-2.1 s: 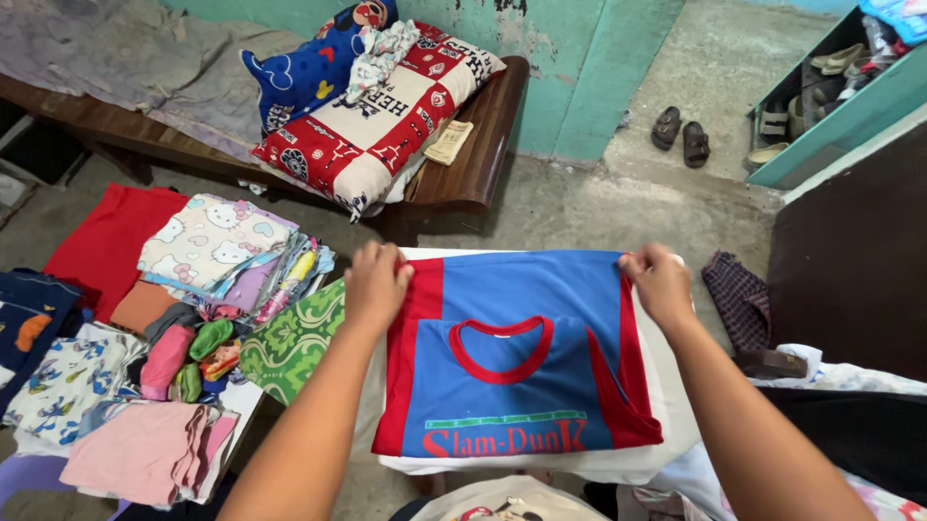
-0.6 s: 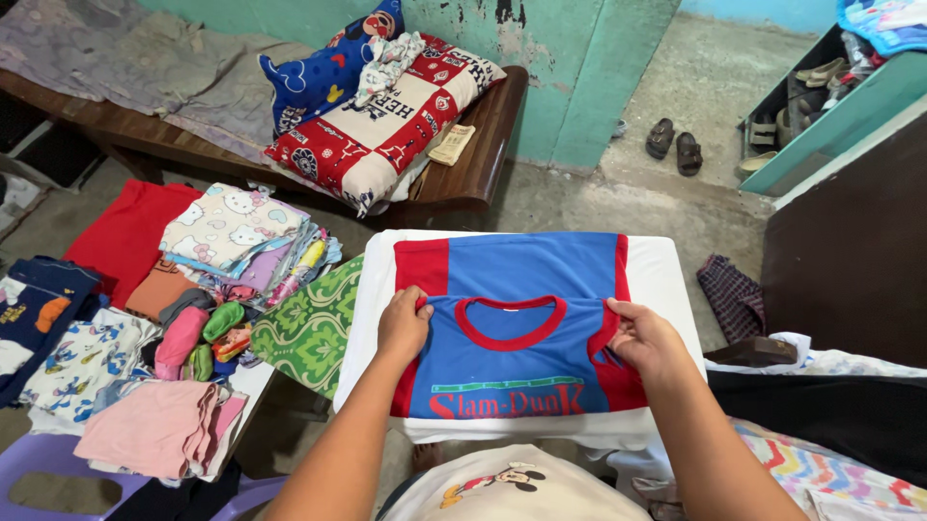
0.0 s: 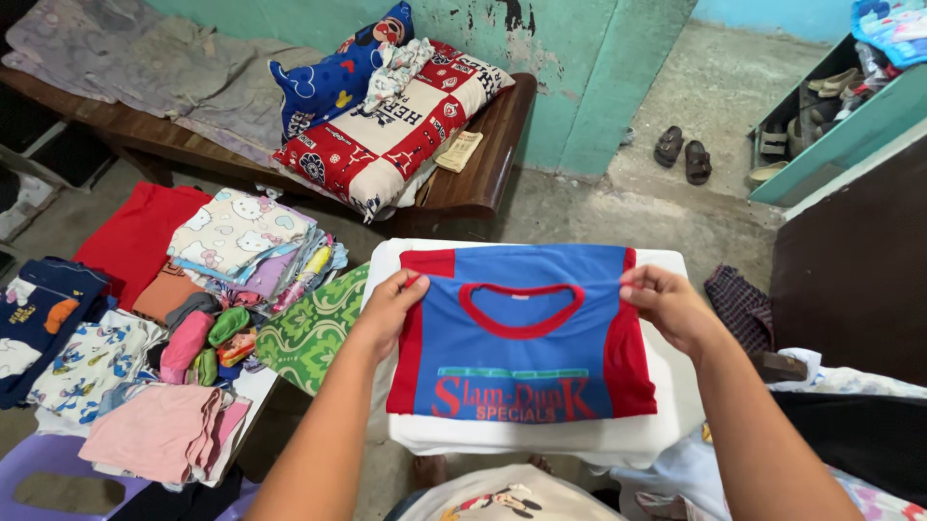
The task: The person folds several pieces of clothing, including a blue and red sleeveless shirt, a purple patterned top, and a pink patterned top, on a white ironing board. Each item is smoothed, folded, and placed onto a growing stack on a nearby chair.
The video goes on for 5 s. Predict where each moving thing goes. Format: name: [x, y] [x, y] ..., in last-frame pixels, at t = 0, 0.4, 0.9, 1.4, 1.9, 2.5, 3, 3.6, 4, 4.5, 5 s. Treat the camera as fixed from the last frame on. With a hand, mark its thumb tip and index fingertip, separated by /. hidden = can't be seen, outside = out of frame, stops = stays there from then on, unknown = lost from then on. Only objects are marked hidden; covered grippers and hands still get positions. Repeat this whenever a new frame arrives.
blue and red sleeveless shirt: [519, 339] [522, 314] [515, 313] [519, 318] [511, 318] [513, 323] [517, 324] [517, 324] [517, 319] [485, 322] [455, 321]
left hand: [427, 281]/[430, 286] [439, 247]/[430, 241] [495, 331]/[493, 297] [415, 354]/[395, 367] [408, 348]/[397, 336] [441, 355]/[444, 334] [441, 342]/[407, 307] [461, 299]/[431, 263] [534, 383]/[539, 341] [396, 300]/[423, 293] [427, 338]/[411, 295]
right hand: [624, 294]/[623, 285] [600, 241]/[607, 231] [536, 335]/[536, 297] [636, 362]/[657, 368] [635, 357]/[645, 355] [595, 352]/[601, 332] [595, 340]/[624, 303] [589, 309]/[620, 275] [608, 318]/[632, 326] [517, 293]/[514, 260] [462, 359]/[463, 337]

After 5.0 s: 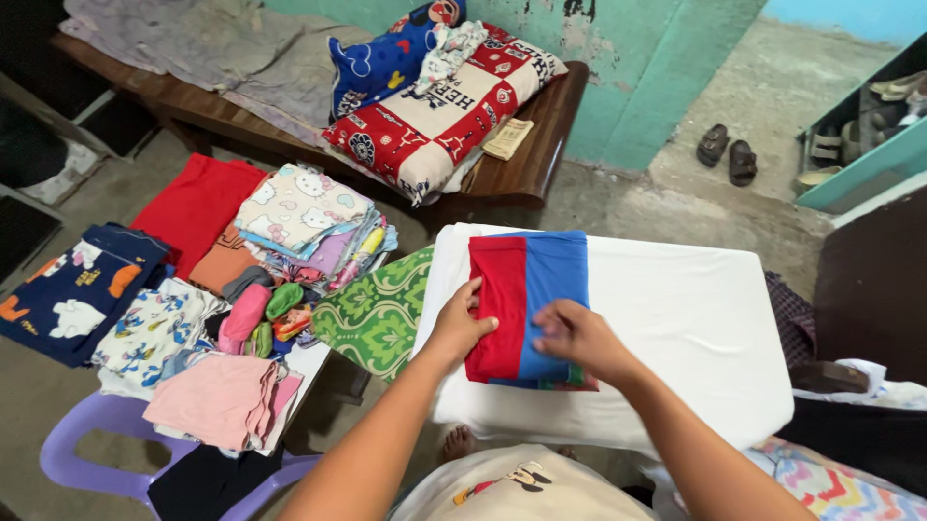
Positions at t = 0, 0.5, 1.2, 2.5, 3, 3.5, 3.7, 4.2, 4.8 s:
blue and red sleeveless shirt: [527, 307] [531, 309] [535, 307] [486, 361] [400, 462] [176, 460] [71, 448] outside outside
left hand: [498, 322]/[480, 279] [479, 353]/[481, 317] [536, 306]/[523, 267] [446, 378]/[447, 374] [358, 439]/[371, 416] [165, 407]/[171, 392] [68, 397]/[80, 386] outside outside
right hand: [538, 345]/[538, 323] [590, 390]/[579, 379] [542, 305]/[548, 265] [526, 415]/[534, 400] [475, 467]/[475, 451] [256, 456]/[257, 432] [147, 435]/[154, 430] outside/[3, 406] outside

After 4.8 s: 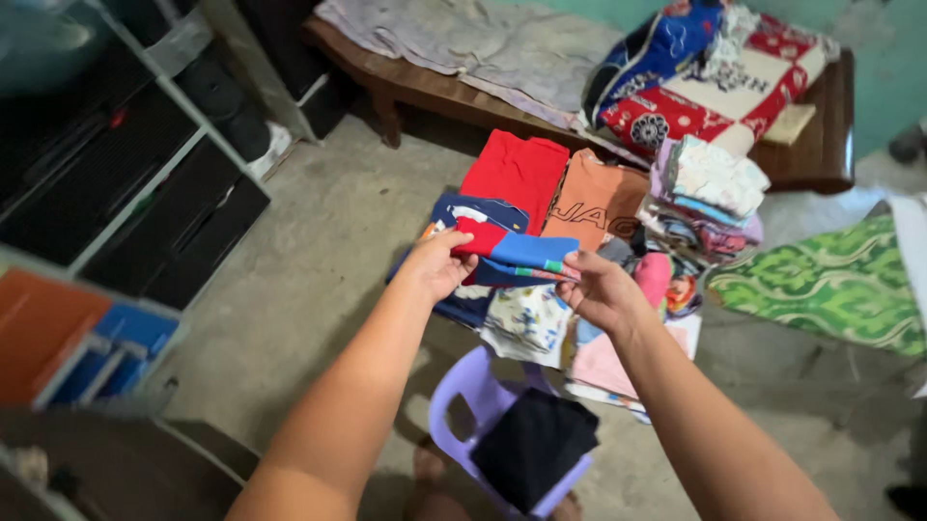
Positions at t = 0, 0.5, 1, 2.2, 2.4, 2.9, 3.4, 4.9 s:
blue and red sleeveless shirt: [516, 252] [467, 228] [463, 255] [439, 245] stops
left hand: [468, 234]/[463, 227] [421, 245]/[427, 227] [417, 280]/[419, 274] [767, 421]/[762, 390] outside outside outside outside
right hand: [571, 258]/[569, 254] [488, 273]/[505, 254] [484, 305]/[488, 308] [860, 473]/[887, 468] outside outside outside outside

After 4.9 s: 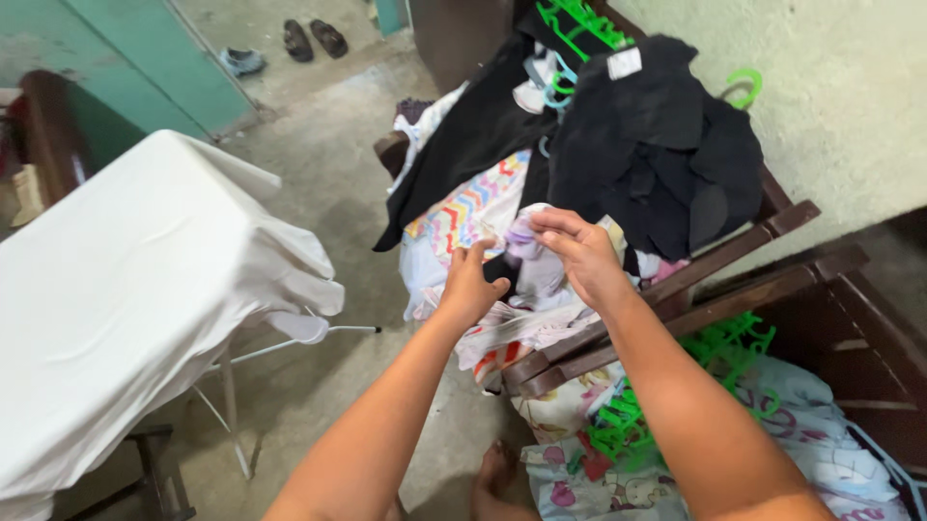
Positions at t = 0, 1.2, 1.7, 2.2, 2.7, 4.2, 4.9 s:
purple patterned top: [536, 258] outside [5, 342] [36, 336] [10, 377] [36, 346] outside
left hand: [506, 286]/[491, 242] outside [4, 406]/outside outside outside outside outside
right hand: [545, 237]/[537, 220] outside [88, 349]/[66, 336] [62, 231]/[54, 224] [40, 331]/[45, 301] [124, 230]/[119, 228] [5, 314]/[18, 294]

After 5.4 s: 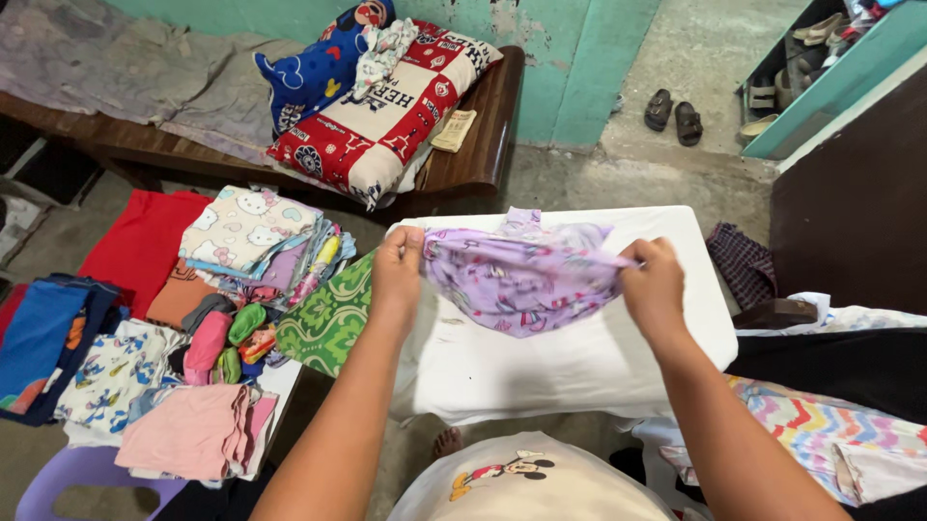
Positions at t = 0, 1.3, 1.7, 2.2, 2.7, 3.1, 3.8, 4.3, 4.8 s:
purple patterned top: [521, 275] [531, 280] [530, 280] [537, 272] [536, 305] [535, 308] stops
left hand: [418, 229]/[430, 247] [454, 278]/[463, 294] [454, 276]/[464, 290] [518, 321]/[512, 307] [517, 318]/[516, 302] [493, 275]/[501, 272] [523, 321]/[524, 316] [506, 305]/[493, 297] [538, 337]/[548, 324]
right hand: [619, 263]/[620, 257] [497, 380]/[479, 372] [498, 389]/[484, 384] [521, 317]/[520, 286] [552, 287]/[550, 277] [580, 284]/[576, 275] [578, 269]/[569, 264] [575, 281]/[550, 265] [568, 285]/[536, 264]

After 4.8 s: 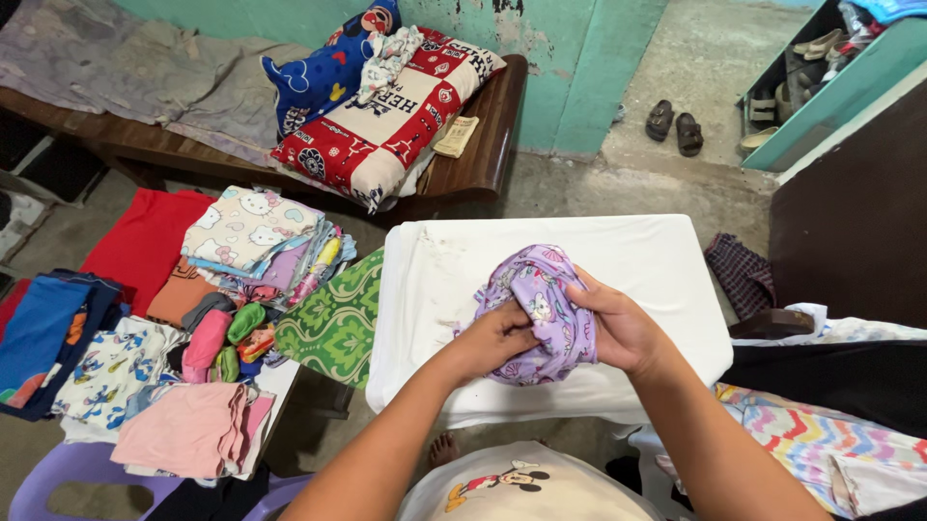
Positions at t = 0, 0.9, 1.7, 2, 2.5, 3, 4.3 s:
purple patterned top: [539, 314] [501, 311] [528, 322] [525, 319] [529, 309] [537, 318] [518, 295]
left hand: [539, 336]/[550, 324] [435, 303]/[420, 279] [436, 272]/[427, 269] [495, 322]/[484, 298] [484, 340]/[465, 325] [512, 276]/[522, 282] [442, 246]/[443, 237]
right hand: [571, 285]/[539, 264] [582, 304]/[587, 318] [638, 289]/[651, 278] [552, 302]/[558, 295] [605, 260]/[603, 266] [594, 261]/[595, 264] [629, 246]/[632, 213]

